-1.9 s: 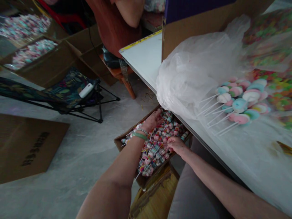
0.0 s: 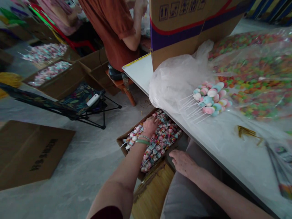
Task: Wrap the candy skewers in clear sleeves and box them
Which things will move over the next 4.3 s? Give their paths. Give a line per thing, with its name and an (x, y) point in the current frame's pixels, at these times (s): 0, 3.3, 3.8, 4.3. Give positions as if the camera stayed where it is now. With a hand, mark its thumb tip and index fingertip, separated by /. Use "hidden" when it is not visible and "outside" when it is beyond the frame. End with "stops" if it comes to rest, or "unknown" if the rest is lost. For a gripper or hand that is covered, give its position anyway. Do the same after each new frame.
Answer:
bunch of wrapped candy skewers: hidden (181, 142) (159, 138) (172, 131)
left hand: (155, 121)/(156, 119) (194, 155)/(195, 160) (165, 145)/(166, 147) (173, 132)/(170, 130)
right hand: (173, 161)/(170, 161) (187, 165)/(189, 171) (179, 174)/(176, 172) (183, 170)/(181, 168)

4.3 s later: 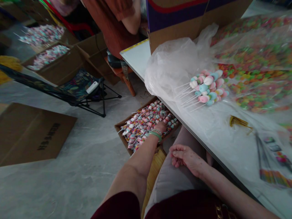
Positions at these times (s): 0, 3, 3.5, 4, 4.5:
clear printed sleeve: (275, 155) (275, 155) (275, 155) (272, 149) outside
left hand: (168, 121)/(165, 120) (152, 107)/(145, 104) (151, 108)/(146, 106) (179, 113)/(176, 110) outside/(291, 176)

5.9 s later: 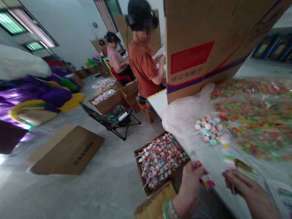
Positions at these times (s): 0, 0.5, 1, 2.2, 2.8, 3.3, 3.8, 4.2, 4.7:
clear printed sleeve: (203, 175) (213, 161) (223, 148) (233, 155) (234, 152) (225, 148) (221, 148) (225, 148) (218, 148)
marshmallow candy skewer: (227, 153) hidden hidden (247, 178) (240, 173) (233, 166) (230, 166) (236, 168) (240, 167)

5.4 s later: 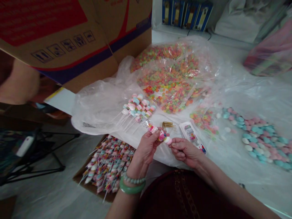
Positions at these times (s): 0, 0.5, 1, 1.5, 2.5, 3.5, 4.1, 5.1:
clear printed sleeve: (152, 129) (150, 125) (153, 125) (153, 127) (156, 130) (155, 132) (175, 135) (168, 126)
marshmallow candy skewer: (162, 136) (161, 131) (160, 132) (157, 129) (154, 129) (155, 132) (175, 134) (168, 125)
left hand: (160, 131)/(162, 130) (161, 129)/(163, 131) (153, 123)/(157, 121) (164, 130)/(164, 131) (170, 138)/(170, 147) (173, 135)/(176, 135) (171, 147)/(171, 152) (168, 135)/(168, 140)
right hand: (170, 147)/(170, 147) (171, 141)/(169, 144) (169, 142)/(169, 144) (172, 145)/(170, 147) (174, 142)/(172, 140) (168, 143)/(167, 149) (170, 135)/(173, 134) (179, 136)/(177, 139)

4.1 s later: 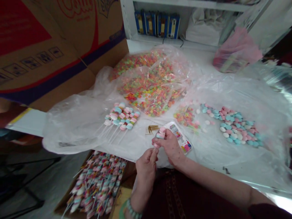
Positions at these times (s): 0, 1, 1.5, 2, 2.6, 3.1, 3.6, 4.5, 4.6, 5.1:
clear printed sleeve: (159, 137) (153, 130) (163, 135) (157, 132) (159, 132) (160, 131) (155, 175) (162, 151) (165, 159) (204, 114)
marshmallow candy skewer: (160, 136) (153, 130) (163, 134) (157, 132) (159, 131) (160, 131) (155, 175) (162, 151) (163, 160) (204, 114)
gold twist tie: hidden (160, 131) (160, 144) (156, 144) (148, 142) (151, 140) hidden hidden hidden hidden
left hand: (157, 149)/(159, 154) (152, 139)/(154, 144) (158, 142)/(160, 148) (155, 140)/(155, 146) (155, 142)/(154, 149) (156, 139)/(156, 146) (158, 166)/(150, 168) (166, 156)/(168, 156) (169, 165)/(170, 168) (169, 148)/(169, 147)
right hand: (154, 138)/(158, 137) (165, 138)/(163, 141) (158, 143)/(158, 144) (161, 144)/(159, 147) (156, 144)/(148, 144) (157, 143)/(158, 134) (157, 168)/(160, 168) (167, 147)/(167, 154) (169, 154)/(169, 165) (202, 134)/(199, 127)

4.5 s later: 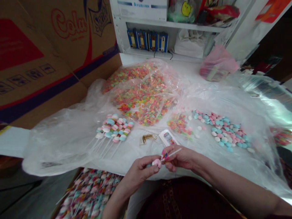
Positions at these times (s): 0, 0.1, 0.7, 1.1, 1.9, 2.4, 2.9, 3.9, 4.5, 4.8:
clear printed sleeve: (158, 162) (161, 171) (196, 121) stops
marshmallow candy skewer: (157, 162) (160, 172) (196, 121) stops
clear printed sleeve: (169, 139) (169, 139) (169, 139) (171, 145) (140, 170) (94, 184) (110, 176) (113, 159) (114, 151) (116, 154)
marshmallow candy skewer: hidden hidden hidden hidden (121, 135) (121, 135) (128, 141) (147, 149) (141, 155) (144, 152)
left hand: (161, 168)/(164, 167) (164, 177)/(166, 180) (164, 159)/(165, 157) (164, 162)/(165, 161) (143, 156)/(146, 158) (101, 173)/(99, 171) (115, 162)/(116, 166) unknown
right hand: (161, 157)/(162, 166) (164, 165)/(165, 177) (195, 141)/(192, 134) (179, 142)/(178, 144) (143, 159)/(144, 150) (113, 151)/(113, 152) (130, 163)/(133, 167) (163, 157)/(160, 159) (164, 160)/(158, 161) (161, 158)/(159, 160)

